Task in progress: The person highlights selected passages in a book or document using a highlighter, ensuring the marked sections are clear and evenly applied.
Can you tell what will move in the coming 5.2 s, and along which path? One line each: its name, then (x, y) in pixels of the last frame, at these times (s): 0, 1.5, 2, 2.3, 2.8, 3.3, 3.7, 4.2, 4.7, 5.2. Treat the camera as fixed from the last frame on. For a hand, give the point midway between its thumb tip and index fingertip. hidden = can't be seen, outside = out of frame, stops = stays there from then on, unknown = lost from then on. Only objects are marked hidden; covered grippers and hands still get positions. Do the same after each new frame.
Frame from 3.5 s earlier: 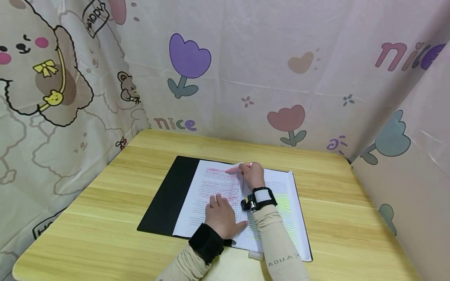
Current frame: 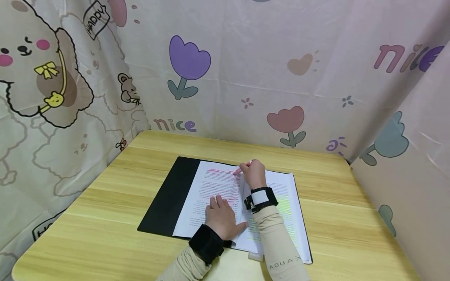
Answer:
pink highlighter: (241, 169) (244, 169) (241, 165) (233, 166) (227, 165) (222, 169) (223, 168) (217, 162) (216, 165) (215, 165)
right hand: (238, 170) (241, 169) (239, 165) (233, 168) (225, 167) (219, 171) (221, 169) (215, 161) (212, 166) (214, 168)

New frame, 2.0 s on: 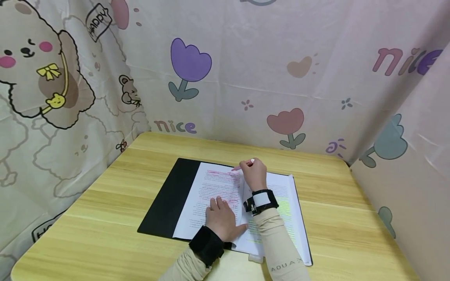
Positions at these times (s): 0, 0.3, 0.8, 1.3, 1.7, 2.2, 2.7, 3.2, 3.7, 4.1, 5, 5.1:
pink highlighter: (241, 166) (233, 168) (227, 166) (223, 170) (223, 170) (218, 163) (216, 166) (216, 167) (215, 167) (216, 166) (220, 167) (221, 167)
right hand: (239, 167) (233, 170) (225, 168) (220, 172) (222, 171) (216, 163) (212, 168) (214, 170) (212, 168) (214, 168) (217, 169) (218, 169)

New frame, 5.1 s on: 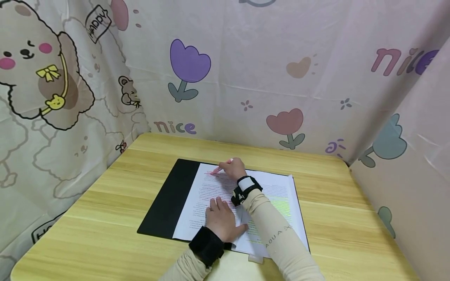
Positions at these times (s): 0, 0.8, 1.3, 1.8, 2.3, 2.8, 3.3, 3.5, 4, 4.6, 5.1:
pink highlighter: (220, 168) (224, 168) (226, 167) (229, 168) (231, 167) (233, 168) (235, 168) stops
right hand: (217, 169) (220, 168) (221, 168) (224, 169) (227, 169) (229, 169) stops

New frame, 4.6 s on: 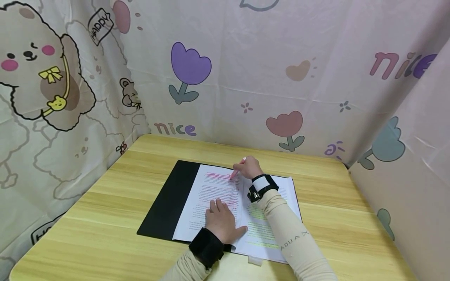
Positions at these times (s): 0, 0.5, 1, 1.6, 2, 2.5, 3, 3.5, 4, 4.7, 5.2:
pink highlighter: (237, 169) (237, 171) (236, 171) (241, 170) (239, 171) (239, 172) (233, 165) (221, 169) (219, 172) stops
right hand: (233, 171) (233, 171) (232, 171) (235, 171) (233, 171) (233, 171) (227, 167) (220, 171) (213, 172) stops

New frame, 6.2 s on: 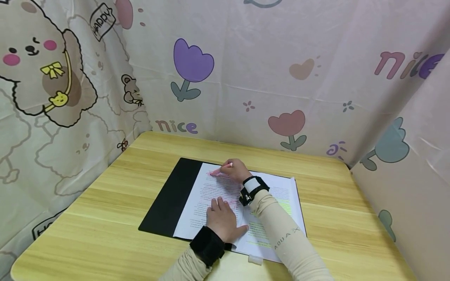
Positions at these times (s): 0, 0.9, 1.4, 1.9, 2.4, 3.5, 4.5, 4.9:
pink highlighter: (220, 170) (223, 170) (225, 170) (227, 170) (230, 171) (236, 172) (242, 172) (242, 172)
right hand: (217, 171) (219, 173) (223, 173) (226, 174) (229, 174) (236, 174) (242, 175) (242, 174)

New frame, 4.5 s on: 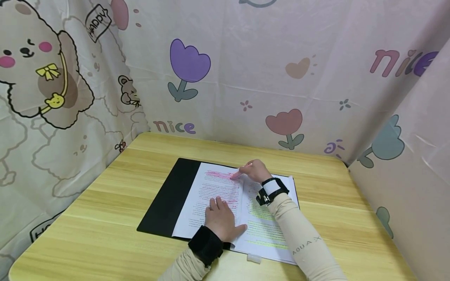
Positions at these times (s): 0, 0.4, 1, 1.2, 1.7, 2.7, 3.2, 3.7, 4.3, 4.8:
pink highlighter: (240, 172) (239, 172) (239, 171) (241, 171) (237, 173) (239, 166) (221, 168) stops
right hand: (240, 174) (240, 174) (237, 174) (240, 174) (232, 175) (233, 170) (222, 171) (216, 174) (214, 174) (219, 174)

